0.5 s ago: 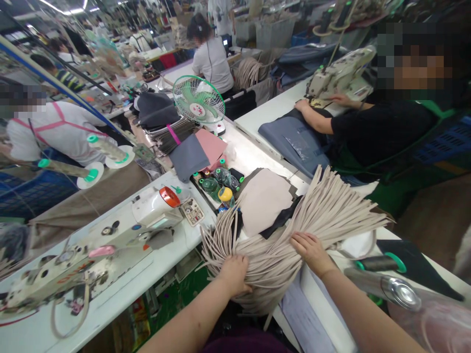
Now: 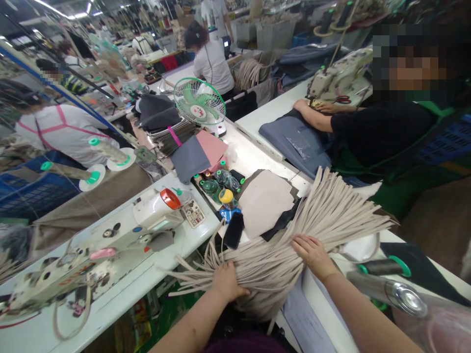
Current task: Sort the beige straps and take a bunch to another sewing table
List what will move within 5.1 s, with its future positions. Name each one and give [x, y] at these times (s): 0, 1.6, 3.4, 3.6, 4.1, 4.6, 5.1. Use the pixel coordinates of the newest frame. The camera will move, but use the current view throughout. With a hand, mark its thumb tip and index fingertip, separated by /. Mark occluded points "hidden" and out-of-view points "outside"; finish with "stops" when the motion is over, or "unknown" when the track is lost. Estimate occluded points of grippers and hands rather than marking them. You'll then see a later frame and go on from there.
bundle of beige straps: [287, 251] [310, 237] [307, 240] stops
left hand: [248, 295]/[233, 265] [302, 235]/[287, 229] [293, 241]/[293, 229] [292, 242]/[291, 228] [289, 243]/[290, 230] [289, 238]/[289, 232] [290, 246]/[290, 233]
right hand: [300, 248]/[290, 243] [299, 248]/[293, 243] [298, 245]/[298, 231] [299, 245]/[299, 236] [301, 245]/[299, 237] [301, 244]/[298, 232] [303, 246]/[298, 236]

